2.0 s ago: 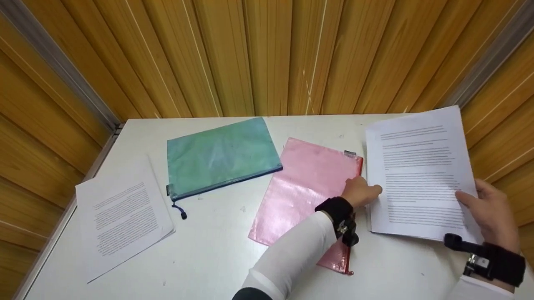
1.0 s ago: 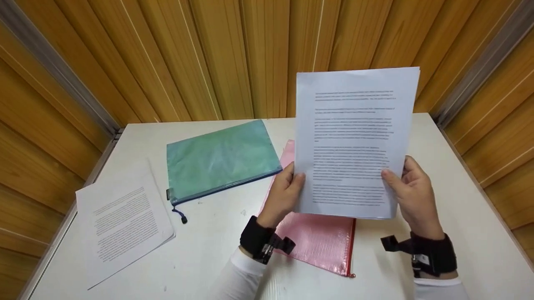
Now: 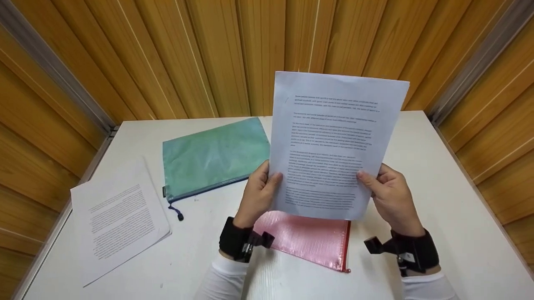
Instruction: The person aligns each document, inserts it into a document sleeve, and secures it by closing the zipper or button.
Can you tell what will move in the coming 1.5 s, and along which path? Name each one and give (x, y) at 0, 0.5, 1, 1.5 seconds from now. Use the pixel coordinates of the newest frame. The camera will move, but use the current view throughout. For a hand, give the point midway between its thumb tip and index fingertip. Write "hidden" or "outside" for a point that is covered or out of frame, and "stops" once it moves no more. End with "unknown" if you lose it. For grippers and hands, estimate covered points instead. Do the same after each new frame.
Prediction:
stack of printed white sheets: (330, 148) (319, 160) (321, 160) (329, 163)
right hand: (359, 166) (360, 170) (362, 175) (367, 178)

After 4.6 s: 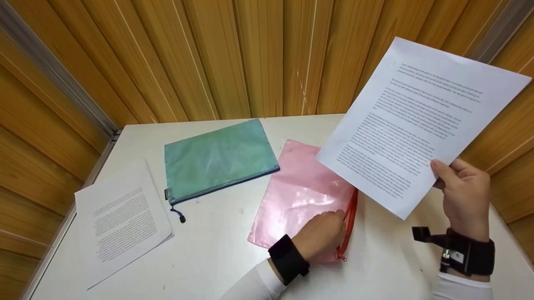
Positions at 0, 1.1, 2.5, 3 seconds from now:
stack of printed white sheets: (413, 129) (414, 127) (426, 150) (431, 152)
pink document pouch with red zipper: hidden (302, 200) (306, 181) (317, 170)
right hand: (434, 157) (437, 156) (472, 159) (474, 162)

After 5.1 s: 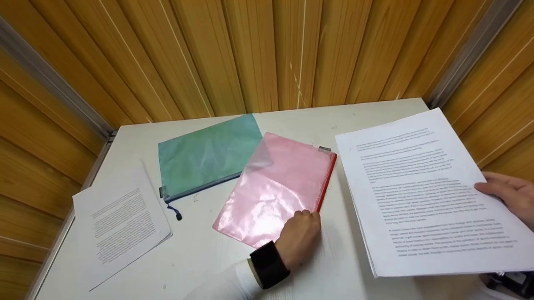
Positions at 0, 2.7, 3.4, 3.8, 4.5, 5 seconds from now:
stack of printed white sheets: (424, 193) hidden (373, 175) (371, 172) (366, 173) (364, 172)
pink document pouch with red zipper: (277, 190) (277, 187) (279, 184) (282, 182) (283, 178) (286, 175)
left hand: (313, 224) (308, 201) (314, 197) (314, 207) stops

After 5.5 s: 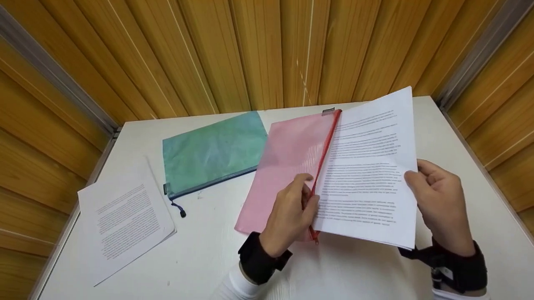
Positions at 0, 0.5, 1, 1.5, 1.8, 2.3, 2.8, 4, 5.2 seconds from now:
stack of printed white sheets: (359, 169) (347, 172) (341, 175) (333, 178) (335, 179) (327, 182) (320, 180) (314, 187) (308, 190)
pink document pouch with red zipper: (287, 173) (288, 175) (292, 176) (295, 179) (296, 181) (299, 182) (302, 182) (310, 187) (304, 190)
left hand: (321, 194) (325, 193) (330, 197) (333, 200) (333, 200) (336, 201) (338, 201) (342, 206) (334, 197)
right hand: (409, 166) (390, 167) (381, 169) (372, 171) (374, 175) (370, 181) (365, 182) (351, 192) (331, 240)

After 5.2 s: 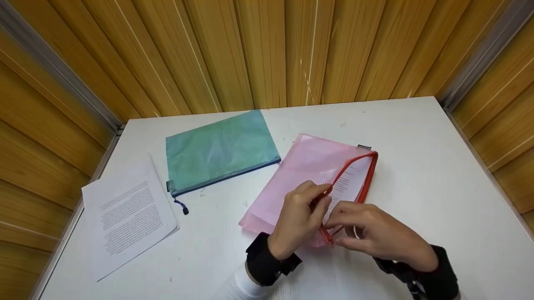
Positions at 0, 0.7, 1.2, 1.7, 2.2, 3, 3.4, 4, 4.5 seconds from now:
left hand: (337, 196) (336, 201) (335, 208) (326, 200) (330, 201) (334, 206) (332, 205) (331, 204) (329, 201)
right hand: (333, 238) (337, 222) (339, 210) (332, 205) (329, 202) (334, 203) (343, 210) (337, 208) (339, 209)

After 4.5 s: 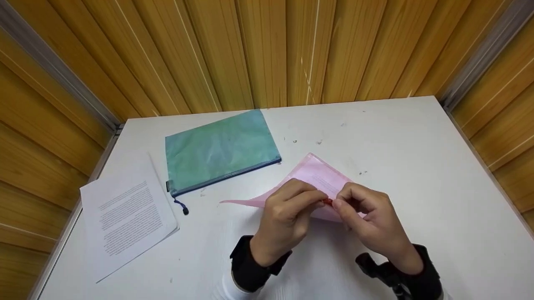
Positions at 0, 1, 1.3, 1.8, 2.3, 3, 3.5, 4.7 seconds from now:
left hand: (332, 201) (328, 201) (320, 195) (323, 200) (317, 195) (309, 191) (306, 191) (300, 188)
right hand: (342, 209) (339, 209) (340, 206) (342, 207) (344, 205) (347, 201) (349, 201) (352, 197)

